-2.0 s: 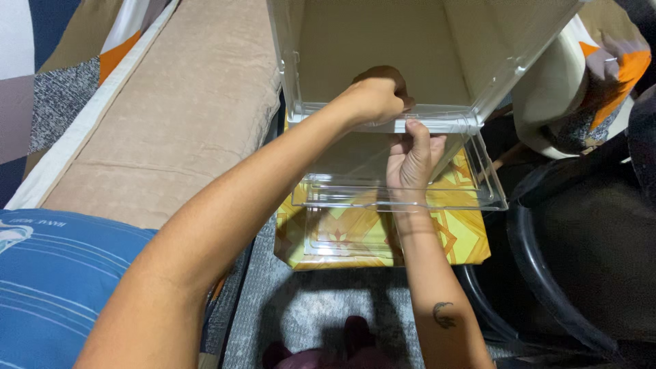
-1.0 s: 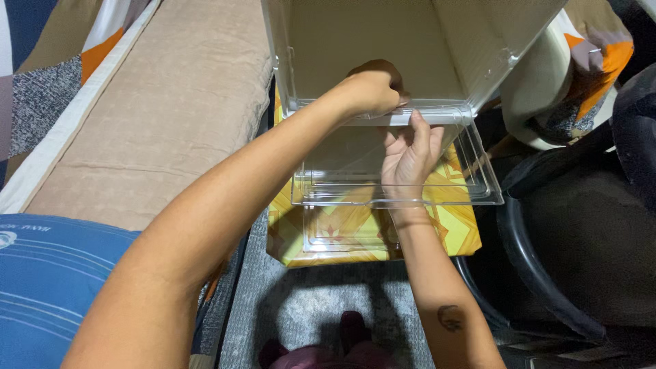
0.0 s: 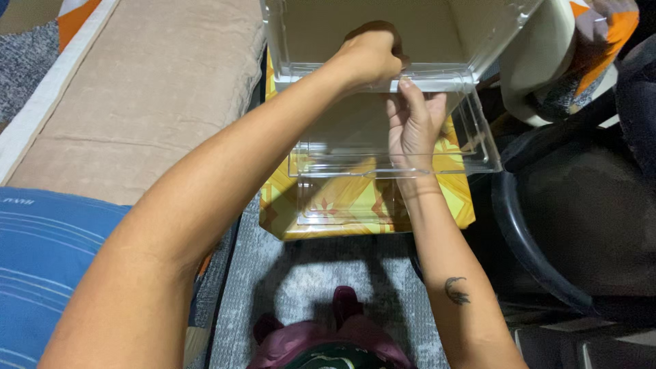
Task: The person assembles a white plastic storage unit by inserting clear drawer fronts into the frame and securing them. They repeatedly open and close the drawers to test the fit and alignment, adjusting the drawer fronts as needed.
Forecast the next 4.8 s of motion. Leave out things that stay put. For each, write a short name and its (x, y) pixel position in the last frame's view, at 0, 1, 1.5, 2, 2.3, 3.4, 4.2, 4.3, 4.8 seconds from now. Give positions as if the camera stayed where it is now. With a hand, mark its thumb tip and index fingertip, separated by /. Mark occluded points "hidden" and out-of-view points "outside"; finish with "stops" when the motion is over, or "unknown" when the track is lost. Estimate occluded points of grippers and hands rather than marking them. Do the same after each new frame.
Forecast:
clear plastic drawer front: (387, 128) (375, 130) (374, 130) (374, 131) (375, 132) (380, 134) (382, 128) (382, 126) (373, 139)
left hand: (404, 66)/(399, 53) (390, 70)/(388, 60) (380, 68)/(386, 64) (377, 64)/(381, 57) (386, 74)/(389, 65) (392, 77)/(392, 73) (380, 75)/(386, 73) (377, 74)/(383, 75) (384, 76)/(385, 77)

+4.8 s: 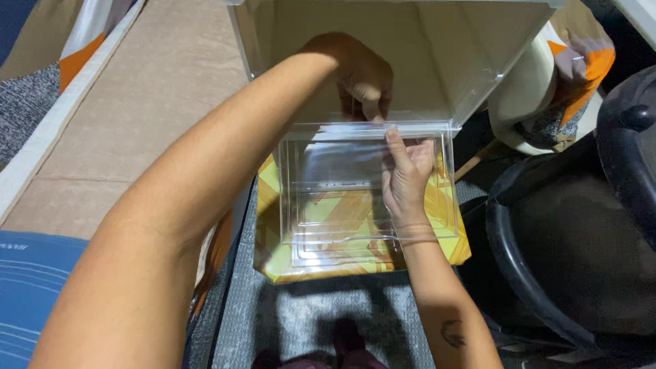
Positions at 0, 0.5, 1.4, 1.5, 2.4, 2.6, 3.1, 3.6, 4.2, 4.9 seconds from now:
white plastic storage unit: (369, 82) (369, 82) (369, 82) (369, 82) (369, 82) (369, 82) (369, 82) (369, 82) (369, 82) (367, 67)
clear plastic drawer front: (367, 182) (366, 184) (378, 182) (379, 181) (368, 155) (370, 137) (367, 103) (396, 34) hidden hidden
left hand: (377, 123)/(377, 123) (382, 125)/(373, 133) (400, 129)/(390, 123) (396, 125)/(387, 121) (399, 85)/(379, 78) (399, 61)/(382, 51) (396, 89)/(408, 75) (333, 2)/outside outside (306, 5)/outside
right hand: (391, 135)/(409, 128) (390, 138)/(409, 129) (396, 139)/(403, 125) (396, 137)/(404, 125) (365, 163)/(371, 155) (354, 196)/(357, 180) (411, 130)/(390, 124) (453, 23)/(421, 17) (419, 45)/(419, 0) (364, 0)/outside

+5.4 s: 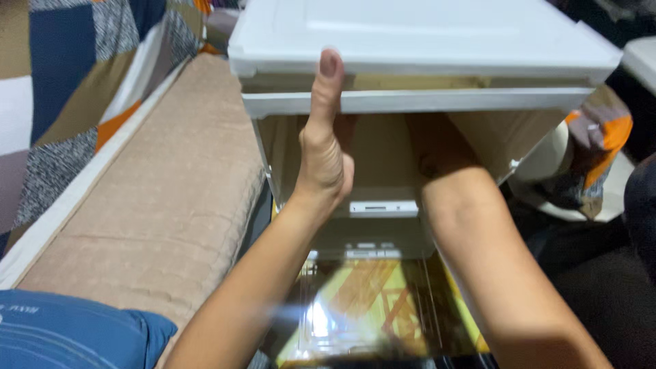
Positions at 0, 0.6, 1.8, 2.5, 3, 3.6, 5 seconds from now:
white plastic storage unit: (395, 128) (393, 125) (402, 121) (397, 133) (401, 159) (376, 155) (388, 140)
left hand: (325, 79)/(338, 49) (332, 81)/(351, 72) (333, 66)/(351, 53) (369, 47)/(364, 47) (314, 42)/(335, 40) (289, 145)/(276, 107) (333, 192)/(269, 158)
right hand: (381, 66)/(379, 36) (370, 73)/(365, 35) (376, 149)/(346, 101) (465, 201)/(474, 181) (449, 233)/(558, 177) (464, 184)/(599, 110) (490, 163)/(550, 87)

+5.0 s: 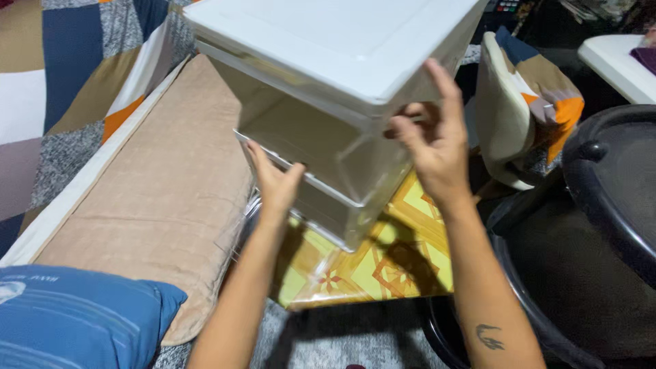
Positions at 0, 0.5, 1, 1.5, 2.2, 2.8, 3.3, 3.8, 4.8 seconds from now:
white plastic storage unit: (333, 113) (352, 112) (338, 109) (345, 88) (319, 111) (375, 118) (389, 119) (391, 125) (395, 122)
left hand: (302, 164)/(248, 137) (251, 120)/(255, 107) (232, 119)/(232, 117) (218, 120)/(218, 123) (256, 121)/(218, 119) (267, 96)/(252, 84) (384, 215)/(311, 161) (377, 211)/(316, 169) (372, 205)/(310, 171)
right hand: (396, 121)/(430, 66) (352, 165)/(379, 104) (427, 161)/(442, 153) (424, 154)/(466, 121) (476, 80)/(455, 79) (479, 130)/(483, 117) (440, 176)/(472, 142) (429, 178)/(470, 142) (409, 195)/(492, 145)

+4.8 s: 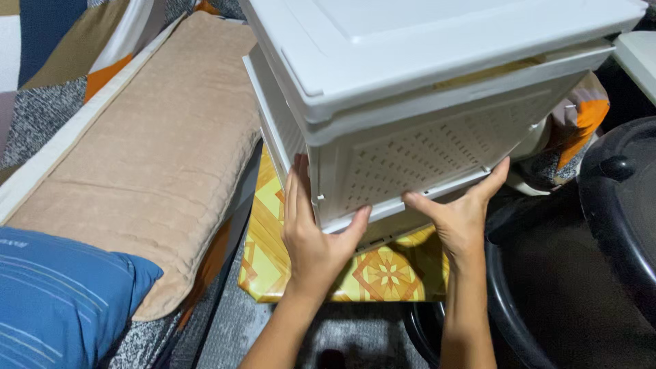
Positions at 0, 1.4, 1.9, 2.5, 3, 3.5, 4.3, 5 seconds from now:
white plastic storage unit: (400, 118) (387, 133) (388, 116) (386, 129) (361, 125) (369, 120) (386, 120) (391, 117)
left hand: (364, 210)/(297, 165) (357, 215)/(280, 169) (348, 208)/(281, 155) (277, 134)/(242, 36) (256, 45)/(320, 50) (255, 59)/(237, 25) (238, 23)/(270, 20) (266, 81)/(259, 68)
right hand: (407, 200)/(507, 154) (369, 222)/(385, 212) (394, 204)/(417, 188) (586, 100)/(436, 92) (451, 65)/(428, 30) (461, 73)/(444, 39) (488, 60)/(459, 36) (485, 70)/(471, 35)

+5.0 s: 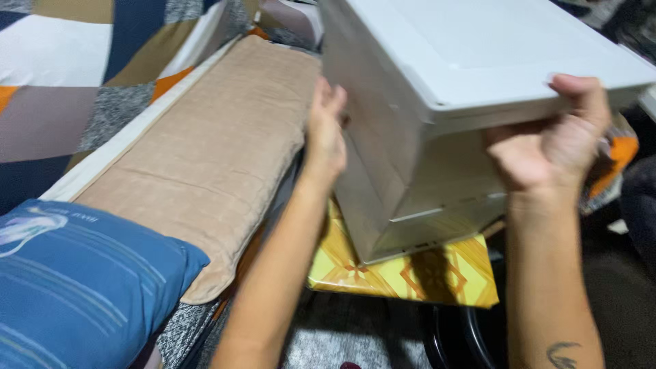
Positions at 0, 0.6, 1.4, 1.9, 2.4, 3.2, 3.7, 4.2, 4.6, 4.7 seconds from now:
white plastic storage unit: (451, 123) (411, 113) (394, 121) (404, 116) (448, 123) (462, 130) (482, 127) (471, 120) (434, 120) (417, 126)
left hand: (339, 89)/(326, 79) (392, 121)/(358, 100) (404, 127)/(372, 76) (411, 124)/(373, 75) (406, 121)/(369, 74) (447, 138)/(478, 84) (449, 136)/(486, 84) outside (299, 14)/(326, 46) (292, 22)/(317, 53)
right hand: (559, 80)/(536, 55) (446, 101)/(432, 75) (437, 88)/(411, 76) (423, 92)/(397, 77) (394, 120)/(374, 100) (446, 122)/(422, 110) (592, 92)/(528, 63) (596, 81)/(564, 73) (598, 56)/(570, 51) (605, 66)/(578, 54)

